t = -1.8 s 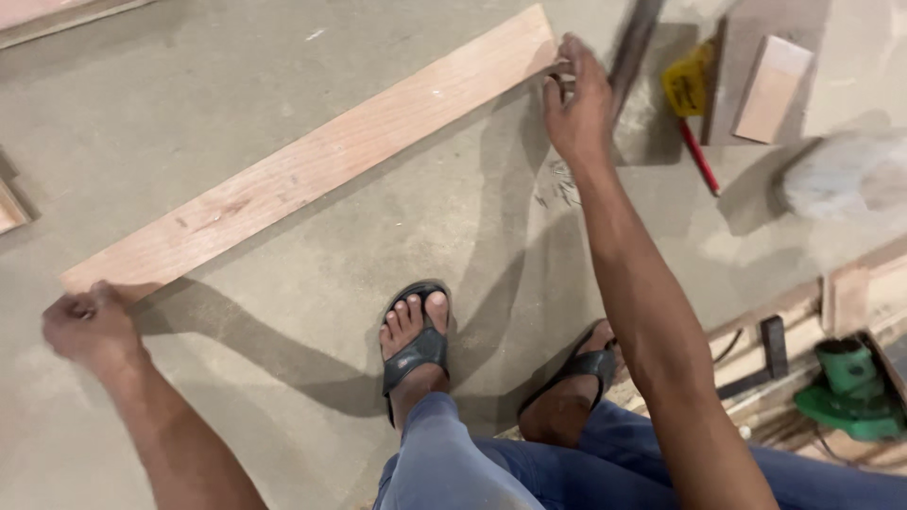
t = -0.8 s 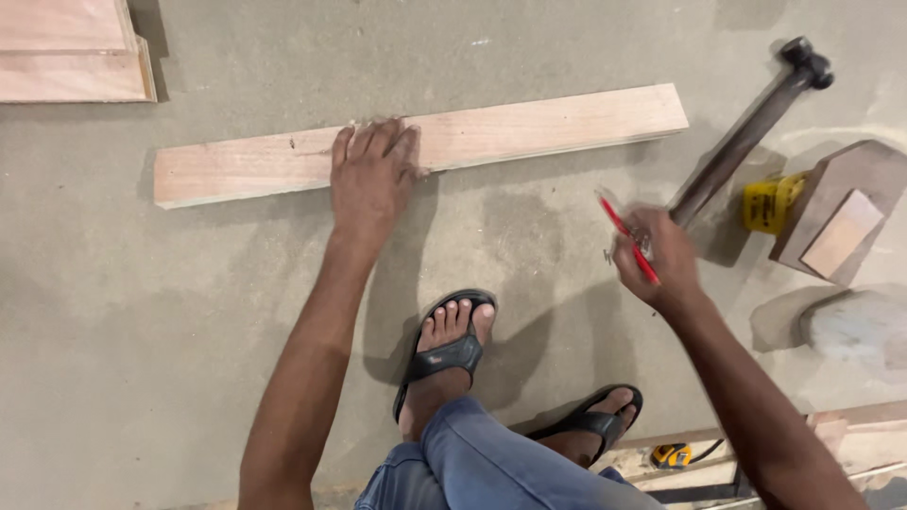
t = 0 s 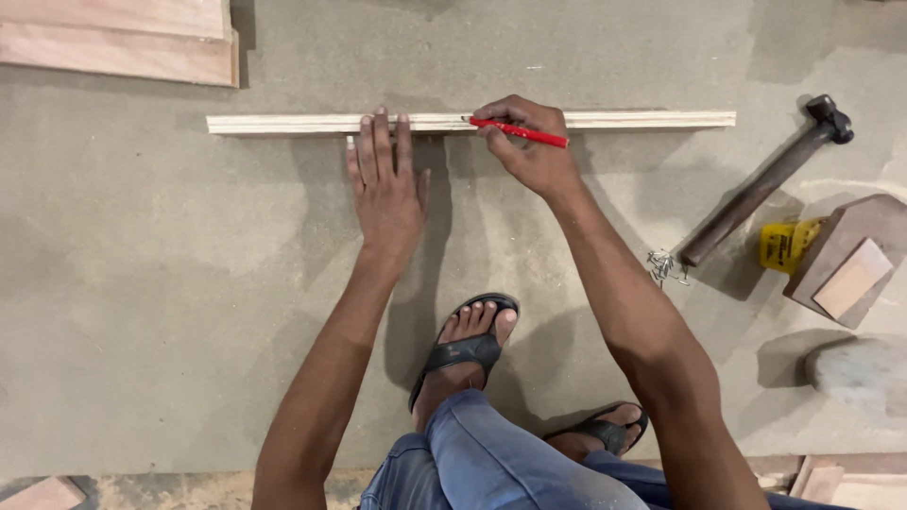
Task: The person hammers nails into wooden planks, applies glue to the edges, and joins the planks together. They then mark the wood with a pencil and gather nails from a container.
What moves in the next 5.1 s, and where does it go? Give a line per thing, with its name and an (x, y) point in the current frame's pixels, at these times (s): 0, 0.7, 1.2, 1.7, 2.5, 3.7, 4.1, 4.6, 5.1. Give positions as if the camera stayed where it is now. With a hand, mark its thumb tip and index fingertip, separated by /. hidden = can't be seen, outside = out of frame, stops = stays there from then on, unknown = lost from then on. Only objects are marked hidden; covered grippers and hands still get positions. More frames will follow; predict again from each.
narrow wooden plank: (472, 123) (478, 129) (460, 133) (446, 137) (501, 142) (291, 98) stops
red pencil: (519, 132) (482, 119) (563, 124) (698, 130) (500, 160) outside (235, 23) (209, 20) outside
short stack of wooden planks: (116, 35) (116, 35) (116, 35) (116, 35) (116, 35) outside outside outside outside
left hand: (426, 172)/(399, 117) (416, 170)/(403, 119) (417, 174)/(400, 122) (415, 177)/(398, 126) (273, 212)/(224, 200) (286, 214)/(238, 203) (288, 213)/(241, 201) (284, 208)/(240, 194) (124, 192)/(74, 211)
right hand: (491, 130)/(480, 117) (454, 123)/(444, 111) (533, 128)/(521, 118) (643, 113)/(626, 102) (490, 189)/(481, 125) (218, 20)/outside (257, 62)/outside (224, 53)/outside (38, 32)/outside

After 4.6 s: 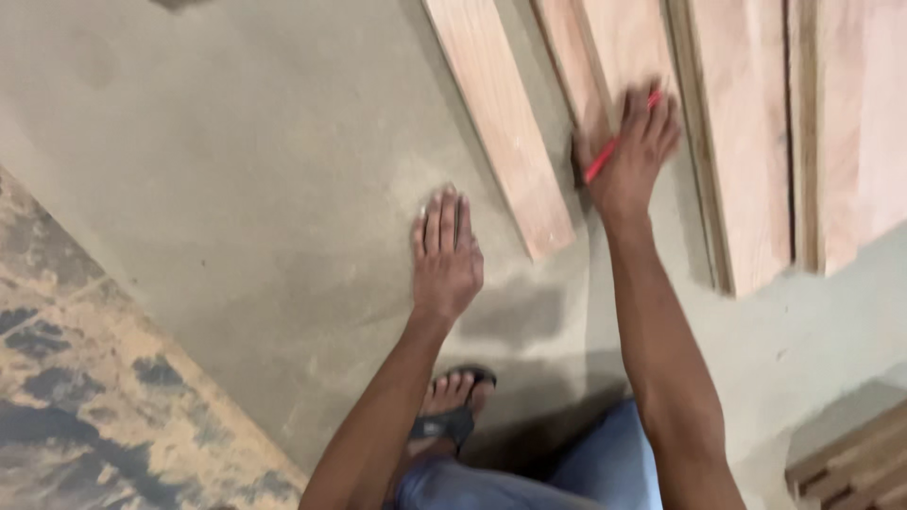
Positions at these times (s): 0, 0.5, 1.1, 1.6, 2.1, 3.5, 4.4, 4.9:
red pencil: (619, 139) outside outside (639, 41) outside (513, 359) (584, 423) (583, 423)
small pile of nails: outside outside outside outside outside outside (578, 501) (561, 509)
short stack of wooden planks: (609, 57) outside outside outside (555, 4) stops
left hand: (471, 238)/(459, 193) (407, 95)/(359, 54) (413, 109)/(369, 69) (411, 113)/(365, 75) (409, 107)/(361, 65) (387, 219)/(384, 208) (553, 410)/(592, 406) (514, 472)/(547, 487)
right hand: (577, 133)/(637, 86) outside outside (603, 52)/outside outside (569, 430)/(591, 438) (583, 482)/(607, 495) outside

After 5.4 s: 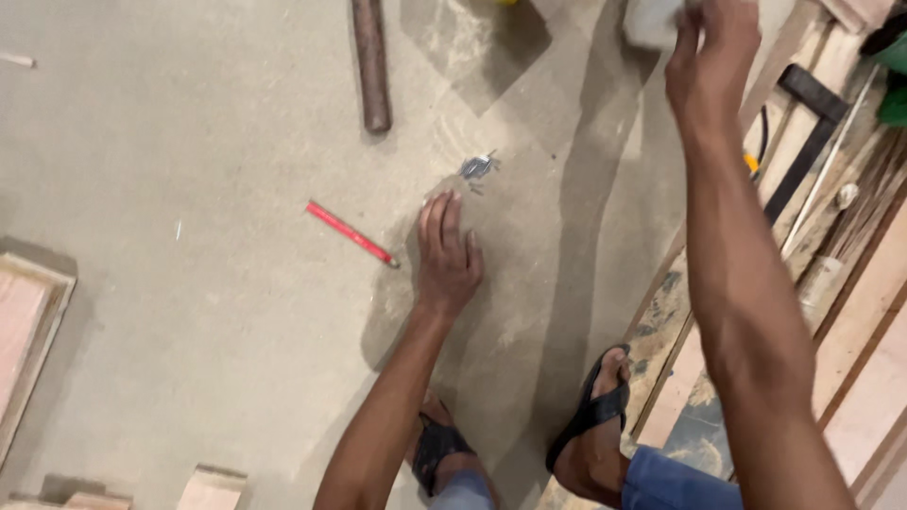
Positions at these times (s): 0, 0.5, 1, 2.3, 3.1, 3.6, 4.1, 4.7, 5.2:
translucent plastic nail container: (663, 20) (594, 142) stops
small pile of nails: (478, 167) (478, 167) (481, 185) (610, 140) (485, 194) (482, 201) (533, 175) (604, 137) hidden
left hand: (470, 237)/(454, 198) (459, 230)/(447, 191) (456, 229)/(448, 189) (461, 229)/(453, 191) (460, 229)/(453, 192) (458, 231)/(452, 193) (449, 235)/(439, 195) (460, 230)/(451, 187) (456, 232)/(451, 191)
right hand: (687, 10)/(688, 10) (496, 211)/(477, 192) (477, 203)/(462, 179) (609, 130)/(616, 131) (508, 221)/(502, 179) (479, 205)/(471, 194) (472, 196)/(470, 177) (601, 135)/(600, 123) (497, 217)/(500, 200)

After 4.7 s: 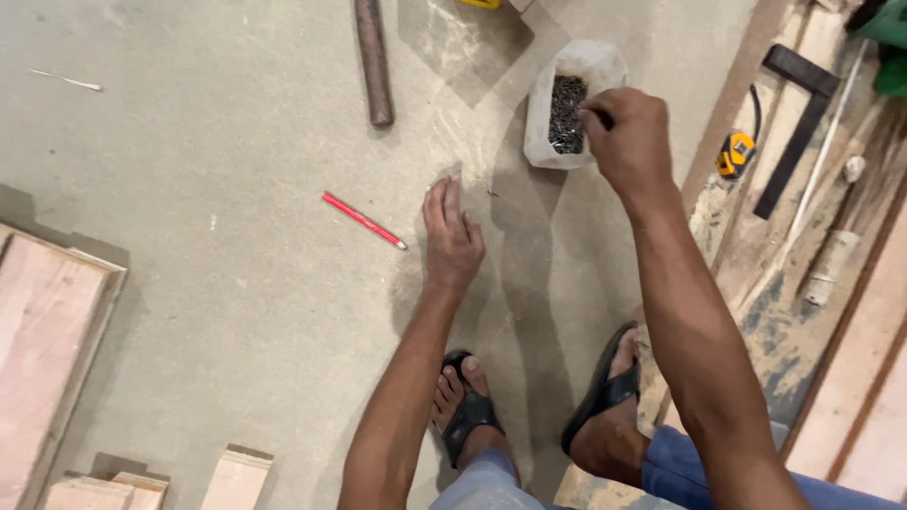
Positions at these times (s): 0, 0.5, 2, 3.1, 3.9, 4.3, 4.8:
red pencil: (364, 221) (364, 221) (364, 221) (364, 221) (364, 221) (364, 221) (340, 207)
yellow glue tub covered with wood pieces: (499, 6) hidden hidden hidden hidden hidden outside
translucent plastic nail container: (572, 105) (572, 105) (557, 117) (769, 429) stops
left hand: (465, 216)/(453, 174) (462, 219)/(454, 179) (459, 231)/(447, 190) (443, 200)/(441, 214) (440, 217)/(443, 203) (448, 195)/(438, 178) (347, 230)/(321, 214)
right hand: (585, 112)/(583, 100) (496, 198)/(498, 182) (595, 137)/(591, 137) (821, 349)/(846, 328) (527, 200)/(541, 158) (674, 192)/(670, 187) outside

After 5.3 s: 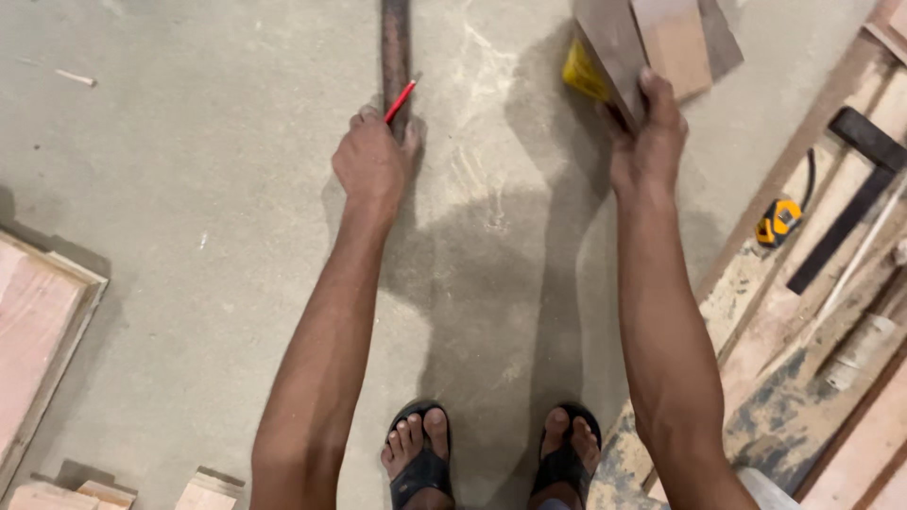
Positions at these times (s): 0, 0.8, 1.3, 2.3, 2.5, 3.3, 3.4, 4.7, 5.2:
red pencil: (398, 103) (460, 231) (435, 220) (477, 262) (491, 267) (513, 276) (537, 289) (727, 340) hidden
ball-peen hammer: (395, 50) (516, 278) (516, 278) (516, 278) (516, 278) (527, 293) (551, 306) (648, 427) hidden
yellow glue tub covered with wood pieces: (649, 50) (757, 125) (757, 125) (737, 137) (717, 184) (795, 437) (795, 437) (795, 437) hidden
left hand: (420, 126)/(384, 129) (456, 249)/(448, 235) (427, 235)/(415, 221) (473, 259)/(452, 270) (494, 274)/(456, 278) (520, 285)/(489, 298) (544, 299)/(515, 314) (553, 348)/(549, 330) (503, 308)/(494, 315)
right hand: (652, 78)/(638, 71) (536, 156)/(536, 142) unknown

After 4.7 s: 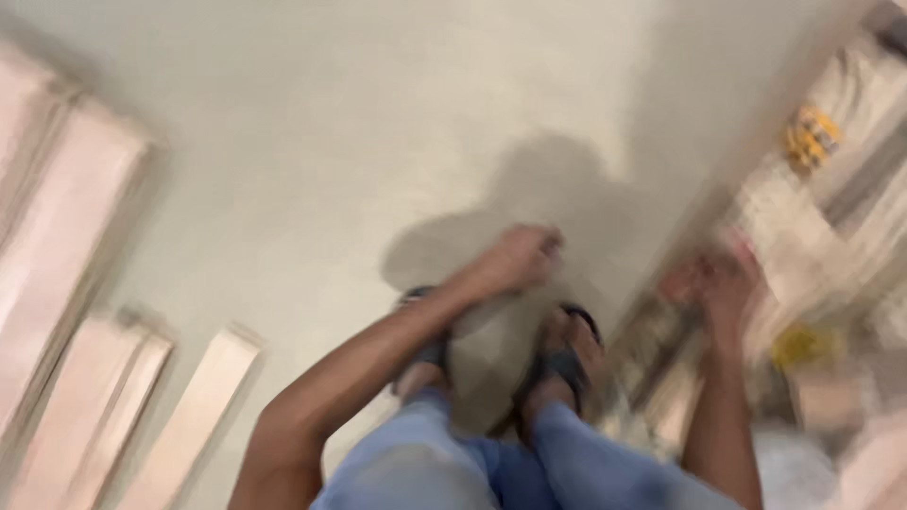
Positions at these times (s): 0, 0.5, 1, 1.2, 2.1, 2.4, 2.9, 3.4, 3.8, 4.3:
long stack of plywood planks: hidden (62, 309) (62, 309) (62, 309) (62, 309) (62, 309) (62, 309) (87, 348) (63, 371) outside
left hand: (559, 259)/(558, 244) (507, 202)/(500, 214) (544, 77)/(546, 74) (485, 62)/(504, 78) (61, 256)/outside outside (0, 275)/outside (98, 335)/outside (51, 367)/outside (39, 332)/(4, 332)
right hand: (715, 251)/(725, 236) (746, 202)/(754, 199) (569, 81)/(533, 78) (503, 95)/(474, 74) (190, 127)/(140, 52) (37, 55)/outside (78, 81)/(91, 54) (171, 169)/(67, 58) (139, 206)/(23, 114) (74, 233)/(3, 165)

